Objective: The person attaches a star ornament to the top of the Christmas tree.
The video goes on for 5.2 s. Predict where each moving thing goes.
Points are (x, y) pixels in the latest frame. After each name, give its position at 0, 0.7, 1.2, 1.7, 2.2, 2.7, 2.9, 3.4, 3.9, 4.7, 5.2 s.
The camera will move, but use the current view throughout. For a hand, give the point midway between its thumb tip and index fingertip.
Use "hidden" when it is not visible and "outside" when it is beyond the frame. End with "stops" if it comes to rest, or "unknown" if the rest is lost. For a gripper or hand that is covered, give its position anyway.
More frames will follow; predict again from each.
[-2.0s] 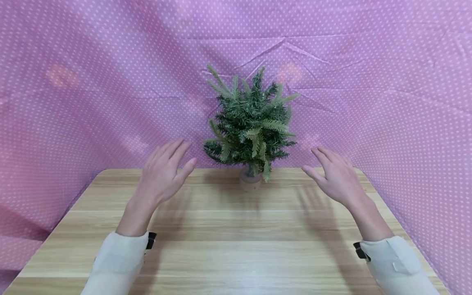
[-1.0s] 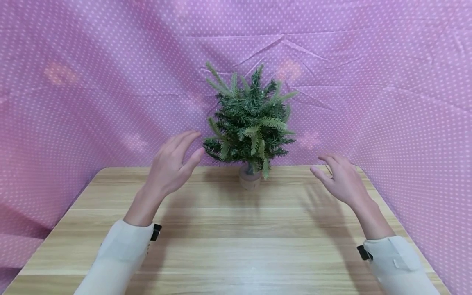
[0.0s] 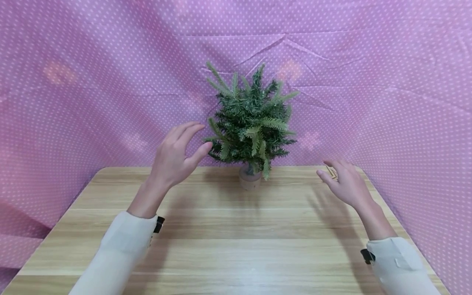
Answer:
left hand: (205, 136) (210, 129) (217, 126) (222, 123) (225, 123) (227, 120) (228, 119) (231, 116) (237, 114) (245, 113) (248, 115)
right hand: (317, 166) (320, 168) (322, 171) (324, 172) (327, 173) (329, 175) (331, 175) (332, 174) (333, 175) (336, 177) (338, 178)

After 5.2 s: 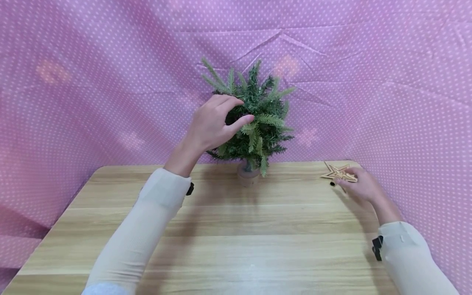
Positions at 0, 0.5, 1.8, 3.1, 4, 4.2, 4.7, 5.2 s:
gold star tree topper: (338, 173) (339, 173) (340, 174) (341, 170) (332, 159) (330, 157) (330, 151) (329, 146)
right hand: (336, 174) (339, 177) (342, 179) (342, 176) (336, 166) (335, 164) (333, 160) (331, 155)

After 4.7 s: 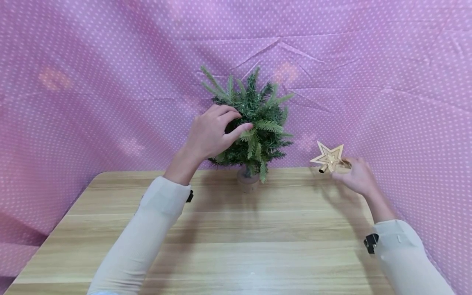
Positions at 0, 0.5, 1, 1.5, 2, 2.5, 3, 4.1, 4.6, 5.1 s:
gold star tree topper: (330, 157) (328, 152) (326, 146) (323, 139) (323, 132) (319, 126) (314, 120) (310, 111) (308, 106) (307, 100)
right hand: (333, 166) (330, 161) (327, 156) (325, 150) (326, 143) (320, 138) (316, 133) (310, 124) (308, 119) (306, 114)

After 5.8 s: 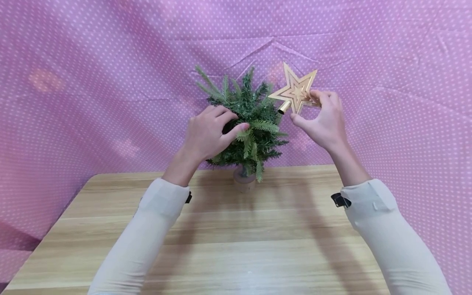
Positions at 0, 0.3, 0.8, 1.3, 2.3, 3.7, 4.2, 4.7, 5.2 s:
gold star tree topper: (296, 90) (293, 88) (289, 83) (283, 82) (278, 69) (270, 57) (268, 54) (266, 54) (264, 52)
right hand: (296, 104) (293, 102) (291, 96) (284, 95) (279, 82) (271, 71) (269, 69) (267, 68) (266, 65)

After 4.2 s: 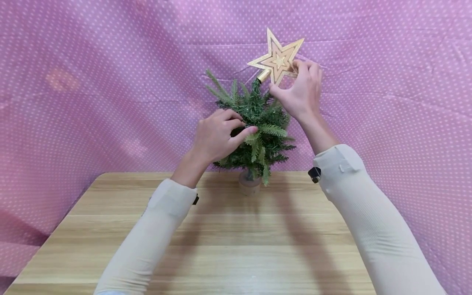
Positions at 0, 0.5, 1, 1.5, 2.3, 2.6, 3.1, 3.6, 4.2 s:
gold star tree topper: (277, 60) (275, 59) (273, 57) (271, 56) (270, 56) (268, 60) (263, 62) stops

